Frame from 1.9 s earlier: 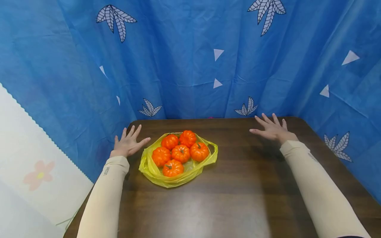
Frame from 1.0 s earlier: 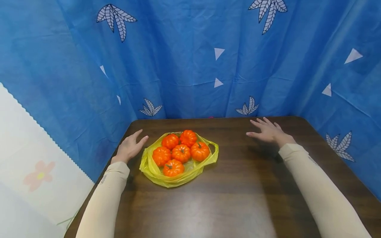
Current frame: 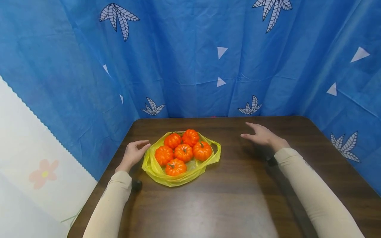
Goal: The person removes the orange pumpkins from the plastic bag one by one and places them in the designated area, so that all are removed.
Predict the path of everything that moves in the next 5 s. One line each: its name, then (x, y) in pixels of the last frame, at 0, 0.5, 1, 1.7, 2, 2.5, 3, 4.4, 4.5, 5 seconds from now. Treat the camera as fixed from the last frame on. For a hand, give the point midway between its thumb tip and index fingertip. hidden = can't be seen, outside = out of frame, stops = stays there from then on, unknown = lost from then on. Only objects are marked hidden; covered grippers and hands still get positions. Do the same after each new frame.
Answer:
left hand: (147, 144) (150, 147) (150, 148) stops
right hand: (245, 129) (240, 130) (237, 132) (225, 136) (221, 138) (216, 138) (211, 141) (205, 147) stops

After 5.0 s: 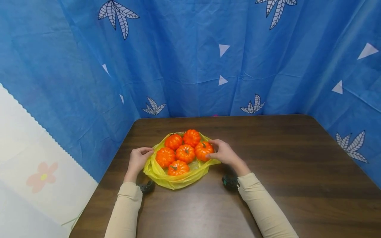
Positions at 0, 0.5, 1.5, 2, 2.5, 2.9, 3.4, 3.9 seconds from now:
small orange pumpkin: (205, 152) (205, 152) (205, 149) (208, 145) (214, 140) (222, 134) (231, 132) (237, 133)
right hand: (206, 149) (206, 151) (207, 148) (211, 144) (218, 139) (226, 133) (236, 131) (242, 132)

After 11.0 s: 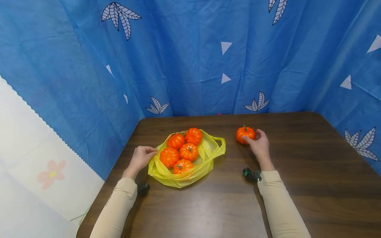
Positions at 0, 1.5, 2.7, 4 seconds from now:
right hand: (253, 133) (248, 123) (218, 134) (196, 141)

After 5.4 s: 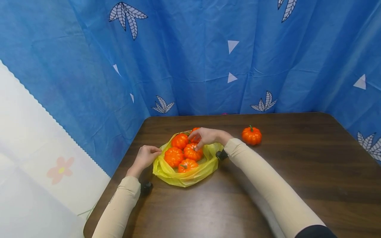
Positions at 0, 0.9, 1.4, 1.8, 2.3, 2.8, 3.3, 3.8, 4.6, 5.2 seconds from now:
small orange pumpkin: (193, 152) (193, 153) (195, 154) (195, 155) (195, 156) (195, 151) (199, 147) (210, 143) (232, 136) (251, 130)
right hand: (191, 146) (194, 151) (195, 153) (195, 154) (195, 155) (196, 147) (201, 144) (212, 140) (236, 133) (255, 126)

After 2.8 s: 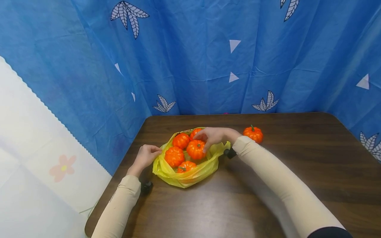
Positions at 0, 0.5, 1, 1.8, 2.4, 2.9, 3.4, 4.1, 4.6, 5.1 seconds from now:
small orange pumpkin: (196, 150) (201, 147) (211, 143) (234, 136) (252, 130) (265, 127) (273, 129) (275, 135) stops
right hand: (198, 147) (202, 144) (213, 140) (237, 132) (257, 126) (271, 124) (277, 126) (279, 132) (279, 134) (279, 130)

